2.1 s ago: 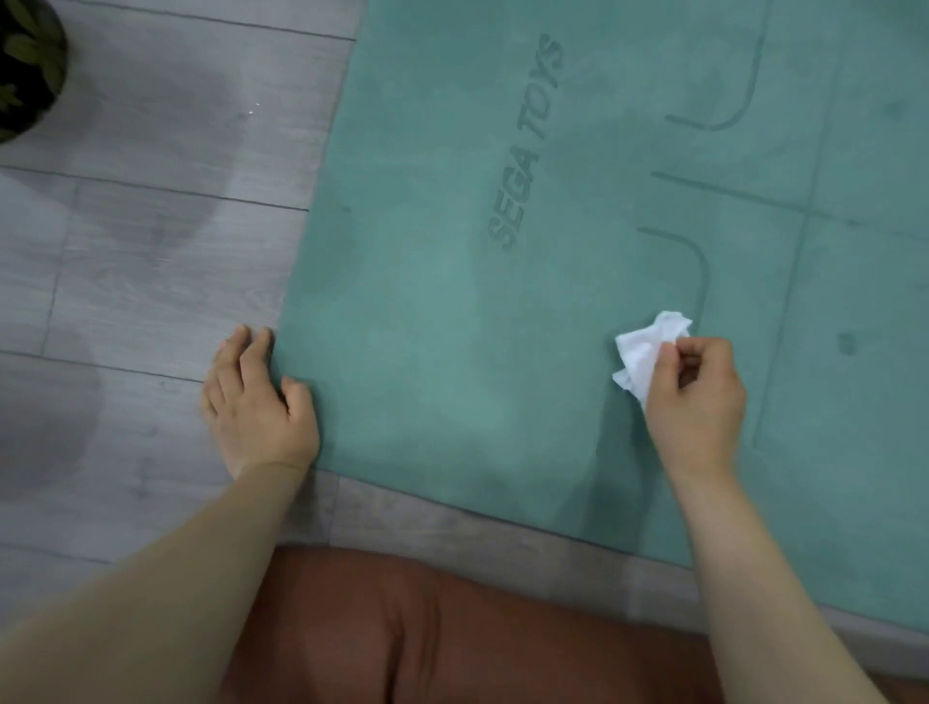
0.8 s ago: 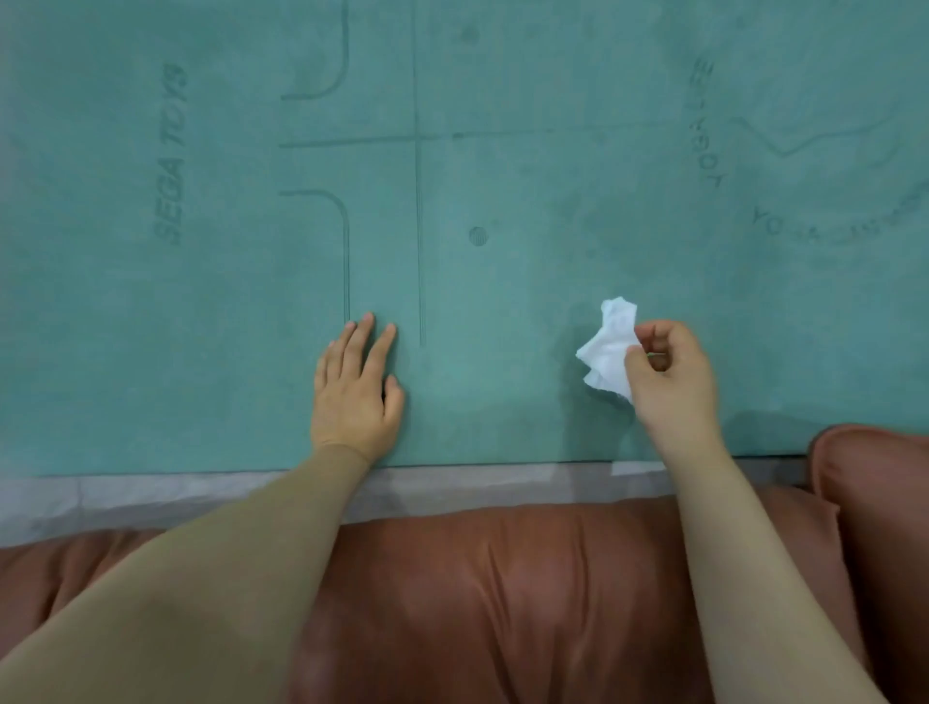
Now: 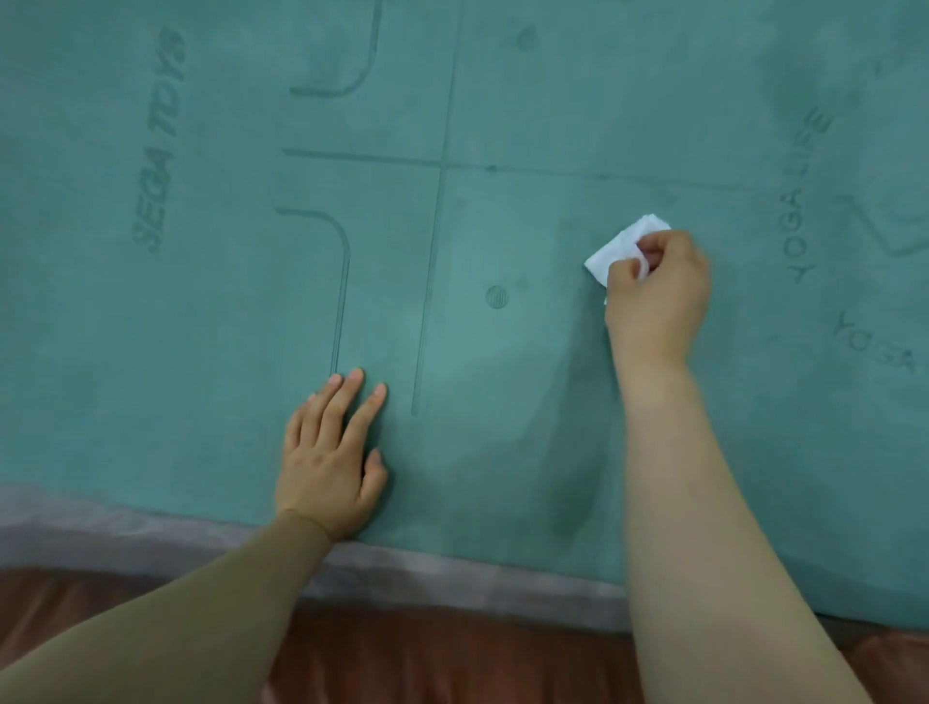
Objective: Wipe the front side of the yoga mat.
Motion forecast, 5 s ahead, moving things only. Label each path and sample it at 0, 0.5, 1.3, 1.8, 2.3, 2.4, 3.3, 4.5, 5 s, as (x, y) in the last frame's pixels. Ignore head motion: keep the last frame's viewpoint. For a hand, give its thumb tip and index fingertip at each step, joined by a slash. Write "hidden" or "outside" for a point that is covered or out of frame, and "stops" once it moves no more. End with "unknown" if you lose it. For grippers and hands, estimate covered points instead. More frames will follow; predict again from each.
white wet wipe: (624, 253) (761, 232) (429, 200) (727, 228) (413, 194) (545, 171) (514, 220) (404, 313) (465, 288)
left hand: (374, 450)/(373, 384) (377, 452)/(375, 385) (375, 453)/(377, 384) (342, 287)/(338, 231) (351, 232)/(364, 175) stops
right hand: (643, 263)/(646, 244) (786, 225)/(792, 234) (445, 200)/(450, 202) (744, 238)/(764, 236) (426, 208)/(428, 194) (538, 175)/(556, 178) (526, 228)/(536, 223) (427, 324)/(420, 318) (478, 307)/(482, 299)

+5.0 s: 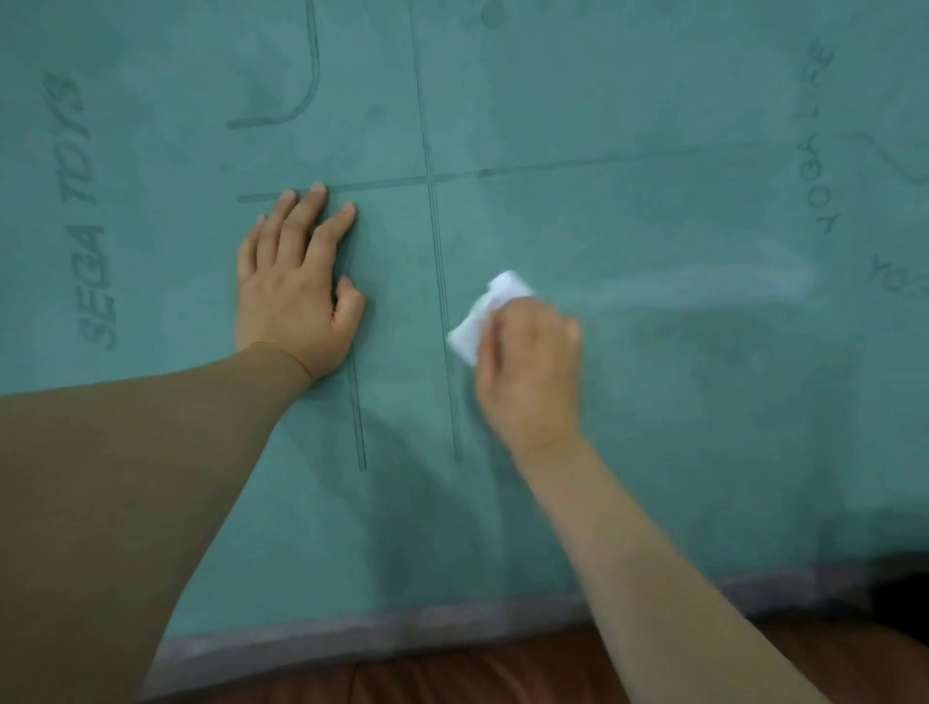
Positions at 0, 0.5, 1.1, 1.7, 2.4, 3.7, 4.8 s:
white wet wipe: (485, 315) (590, 348) (420, 473) (444, 494) (696, 474) (615, 530) (480, 278)
left hand: (340, 278)/(338, 206) (342, 279)/(338, 208) (338, 418)/(328, 345) stops
right hand: (504, 334)/(506, 323) (593, 354)/(594, 351) (445, 477)/(439, 467) (442, 520)/(443, 509) (695, 458)/(714, 463) (639, 521)/(655, 510) (497, 290)/(488, 279)

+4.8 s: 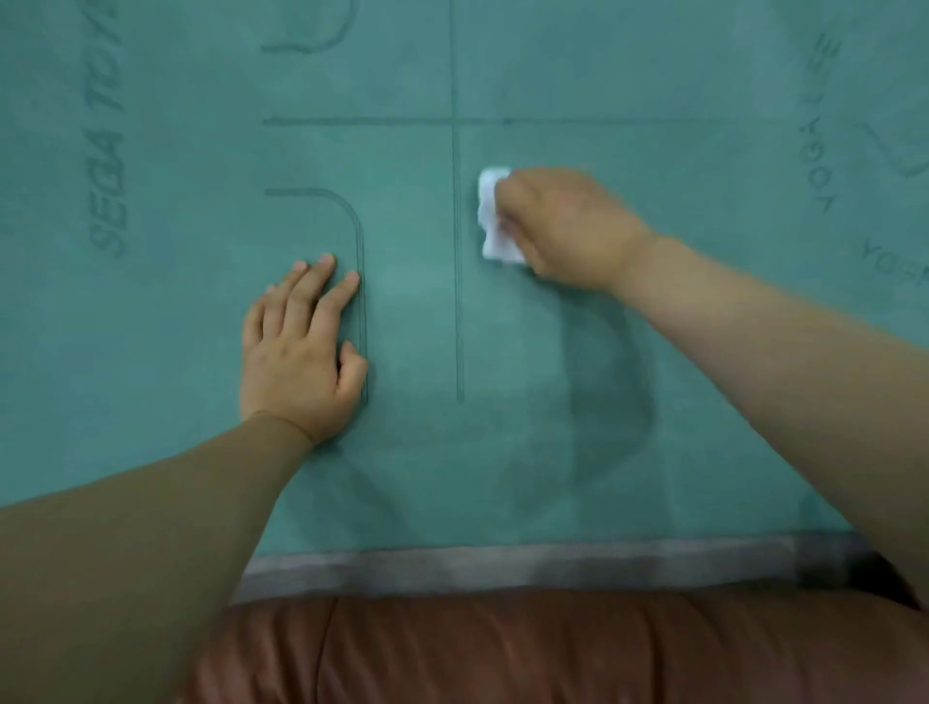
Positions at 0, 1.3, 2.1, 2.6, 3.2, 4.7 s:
white wet wipe: (498, 216) (506, 138) (530, 525) (590, 533) (619, 535) (722, 122)
right hand: (513, 230)/(505, 219) (513, 134)/(534, 128) (564, 560)/(550, 540) (612, 523)/(588, 501) (640, 539)/(640, 535) (737, 126)/(726, 121)

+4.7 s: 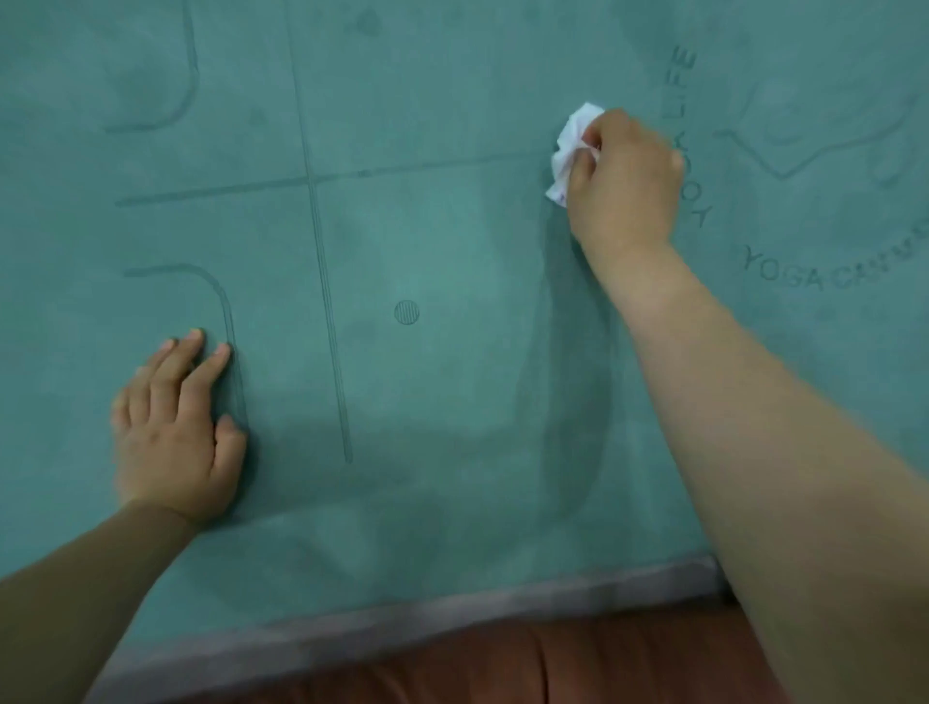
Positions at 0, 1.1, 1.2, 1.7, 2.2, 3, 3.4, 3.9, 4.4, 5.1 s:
white wet wipe: (573, 152) (568, 272) (529, 133) (616, 344) (670, 498) (624, 359) (652, 326) (674, 357) (675, 355) (789, 261)
left hand: (226, 418)/(211, 350) (225, 415)/(214, 349) (227, 414)/(213, 348) (226, 416)/(214, 349) (227, 418)/(214, 350) (277, 389)/(256, 331) (634, 231)/(637, 175) (635, 218)/(635, 166) (638, 215)/(637, 163) (640, 229)/(633, 169)
right hand: (592, 153)/(587, 147) (595, 275)/(606, 280) (569, 130)/(575, 123) (632, 339)/(637, 347) (687, 482)/(700, 496) (626, 370)/(634, 364) (623, 352)/(623, 357) (738, 254)/(748, 262) (699, 347)/(687, 350) (803, 260)/(801, 260)

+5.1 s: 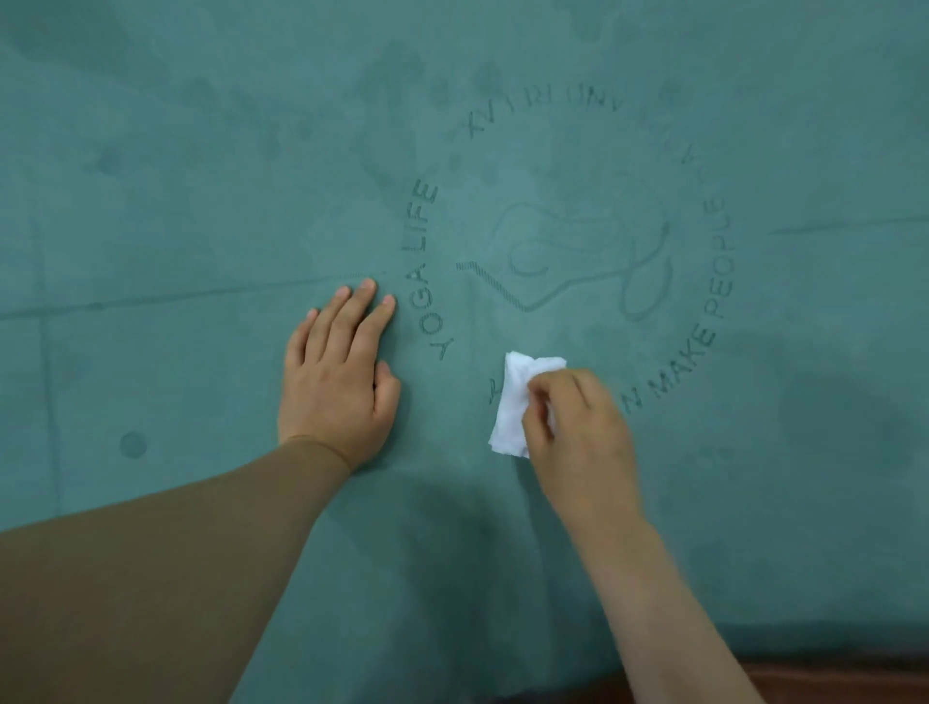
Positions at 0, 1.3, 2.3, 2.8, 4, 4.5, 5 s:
white wet wipe: (521, 401) (761, 248) (487, 363) (496, 350) (607, 357) (524, 418) (500, 476)
left hand: (377, 362)/(379, 297) (378, 359)/(381, 296) (373, 367)/(382, 298) (373, 363)/(379, 299) (418, 427)/(401, 358) stops
right hand: (544, 396)/(540, 397) (803, 254)/(822, 237) (513, 341)/(513, 338) (519, 339)/(518, 339) (630, 352)/(633, 350) (555, 406)/(558, 413) (526, 465)/(527, 466)

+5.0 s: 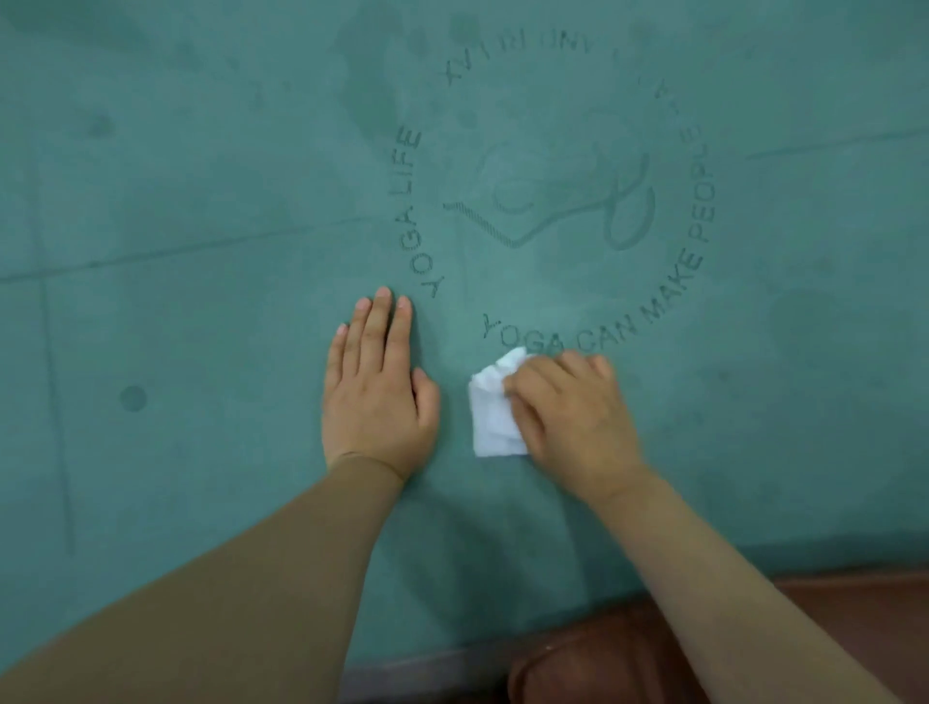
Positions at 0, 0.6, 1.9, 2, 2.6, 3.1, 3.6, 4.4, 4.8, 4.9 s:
white wet wipe: (496, 406) (553, 386) (564, 440) (474, 561) (553, 506) (575, 576) (653, 592) (488, 636) (567, 605) (512, 622)
left hand: (413, 369)/(394, 300) (403, 415)/(400, 346) (388, 465)/(383, 393) stops
right hand: (523, 396)/(523, 396) (580, 373)/(577, 367) (601, 431)/(604, 415) (499, 559)/(480, 526) (580, 490)/(574, 478) (587, 524)/(587, 518) (673, 600)/(671, 594) (509, 598)/(504, 588) (588, 601)/(585, 586) (537, 630)/(523, 622)

